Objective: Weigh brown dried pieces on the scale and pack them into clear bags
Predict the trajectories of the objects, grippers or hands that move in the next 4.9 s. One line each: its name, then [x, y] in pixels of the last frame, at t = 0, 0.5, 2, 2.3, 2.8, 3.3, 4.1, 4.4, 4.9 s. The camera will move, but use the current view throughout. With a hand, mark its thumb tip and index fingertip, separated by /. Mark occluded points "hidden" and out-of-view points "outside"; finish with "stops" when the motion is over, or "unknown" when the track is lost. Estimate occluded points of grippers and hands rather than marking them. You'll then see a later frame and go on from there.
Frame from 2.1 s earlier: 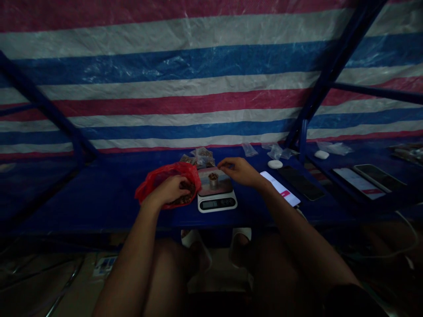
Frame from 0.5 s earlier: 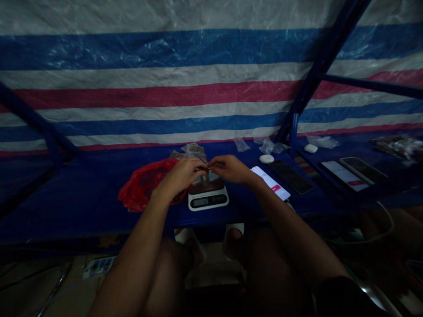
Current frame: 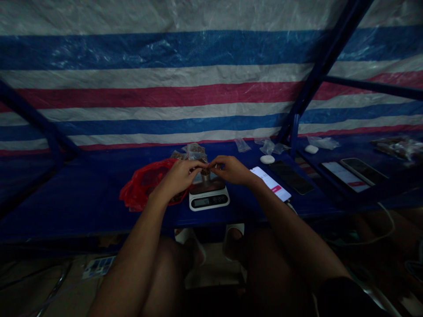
small clear zip bag: hidden hidden hidden hidden hidden [194, 150] [188, 139] [167, 150] [189, 177]
left hand: [203, 169]/[210, 167] [194, 170]/[199, 168] [208, 169]/[211, 169] [208, 171]/[210, 168] [197, 163]/[201, 160] [195, 161]/[200, 151] [188, 133]/[182, 131] [174, 146]/[166, 136] [195, 185]/[191, 167]
right hand: [213, 169]/[207, 170] [213, 169]/[206, 168] [217, 165]/[212, 166] [214, 167]/[209, 167] [214, 165]/[208, 166] [218, 161]/[214, 162] [218, 163]/[214, 163] [214, 174]/[211, 165] [205, 178]/[201, 171]

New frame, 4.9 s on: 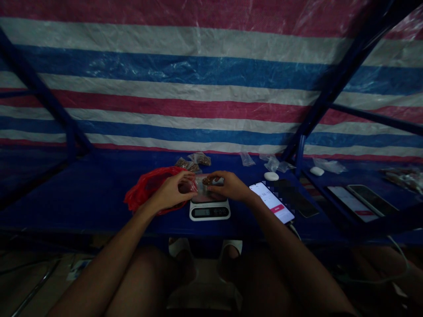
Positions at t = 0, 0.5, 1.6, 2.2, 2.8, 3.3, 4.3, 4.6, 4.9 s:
small shiny cup: [208, 185] [203, 185] [199, 185] [196, 182] [196, 182] [197, 183] hidden hidden hidden
small clear zip bag: [193, 185] [191, 184] [189, 184] [185, 183] [184, 183] [185, 184] [197, 184] [197, 185] [199, 180]
left hand: [198, 194]/[196, 175] [199, 194]/[197, 173] [198, 196]/[196, 174] [195, 192]/[191, 173] [194, 190]/[191, 180] [194, 193]/[192, 174] [199, 178]/[199, 155] [198, 181]/[205, 159] [199, 176]/[200, 168]
right hand: [208, 188]/[205, 181] [203, 189]/[199, 181] [198, 188]/[191, 181] [196, 185]/[188, 181] [198, 184]/[191, 178] [198, 185]/[190, 178] [211, 179]/[208, 169] [205, 181]/[203, 176] [206, 175]/[207, 176]

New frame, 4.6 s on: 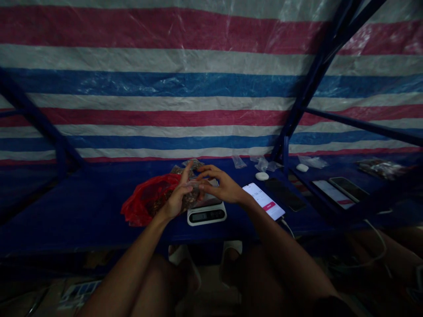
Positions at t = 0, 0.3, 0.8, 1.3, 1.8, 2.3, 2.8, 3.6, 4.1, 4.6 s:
small clear zip bag: [194, 191] [195, 186] [194, 180] [188, 179] [195, 180] [199, 181] [202, 185] [200, 163] [196, 167] [196, 167]
left hand: [194, 187]/[199, 166] [194, 182]/[194, 175] [188, 174]/[188, 175] [181, 170]/[181, 171] [188, 173]/[188, 172] [192, 175]/[192, 175] [197, 179]/[198, 179] [196, 164]/[195, 157] [178, 200]/[178, 198] [169, 199]/[172, 194]
right hand: [200, 187]/[198, 182] [201, 181]/[202, 182] [201, 176]/[203, 177] [200, 181]/[201, 179] [202, 177]/[203, 178] [200, 177]/[203, 178] [198, 178]/[200, 179] [210, 164]/[211, 160] [221, 213]/[236, 215] [220, 217]/[231, 219]

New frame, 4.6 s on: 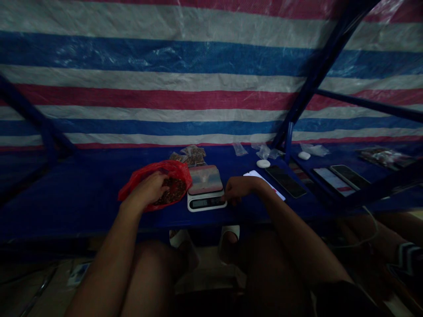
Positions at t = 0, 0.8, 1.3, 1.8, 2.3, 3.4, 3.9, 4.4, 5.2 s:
left hand: [167, 187]/[170, 181] [171, 182]/[174, 180] [151, 172]/[151, 174] [140, 172]/[140, 169] [147, 180]/[154, 175] [169, 190]/[173, 183] [172, 190]/[177, 188] [179, 190]/[184, 189] [177, 192]/[182, 193]
right hand: [220, 204]/[231, 205] [228, 180]/[234, 187] [183, 186]/[180, 189] unknown

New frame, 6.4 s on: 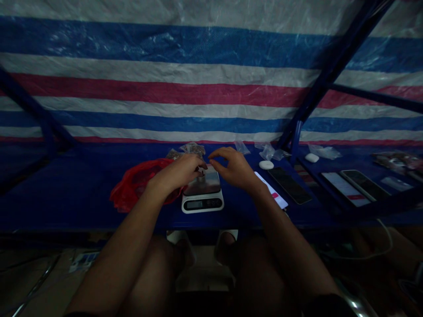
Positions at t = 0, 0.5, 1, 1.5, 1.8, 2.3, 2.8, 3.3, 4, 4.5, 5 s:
red plastic bag of brown dried pieces: [147, 184] [147, 184] [147, 184] [147, 184] [147, 184] [147, 184] [147, 184] [147, 184] [146, 187] [136, 187] [137, 185]
left hand: [202, 172]/[207, 169] [168, 174]/[174, 172] [157, 194]/[161, 190] [155, 190]/[159, 189] [164, 187]/[167, 188] [196, 171]/[201, 171] [201, 173]/[204, 171] [178, 178]/[180, 178] [167, 183]/[170, 172] [157, 181]/[161, 180] [154, 190]/[158, 186]
right hand: [212, 161]/[207, 160] [190, 170]/[183, 170] [162, 190]/[160, 190] [171, 183]/[166, 188] [199, 167]/[194, 170] [208, 165]/[198, 164] [216, 171]/[211, 172] [200, 170]/[194, 170] [188, 177]/[183, 176] [172, 187]/[172, 187] [171, 180]/[171, 185]

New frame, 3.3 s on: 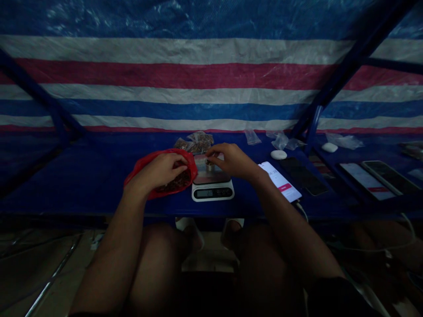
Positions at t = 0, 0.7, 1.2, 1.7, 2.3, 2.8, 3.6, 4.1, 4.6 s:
red plastic bag of brown dried pieces: [161, 173] [156, 175] [146, 175] [147, 173] [154, 174] stops
left hand: [188, 167]/[189, 167] [176, 171]/[178, 161] [166, 170]/[170, 168] [163, 179]/[167, 175] [170, 174]/[176, 171] unknown
right hand: [210, 159]/[204, 159] [198, 165]/[192, 165] [181, 176]/[181, 176] [181, 169]/[180, 174] [190, 160]/[183, 160] [175, 173]/[173, 175] [184, 167]/[184, 170] [209, 160]/[208, 163] [215, 159]/[205, 160]

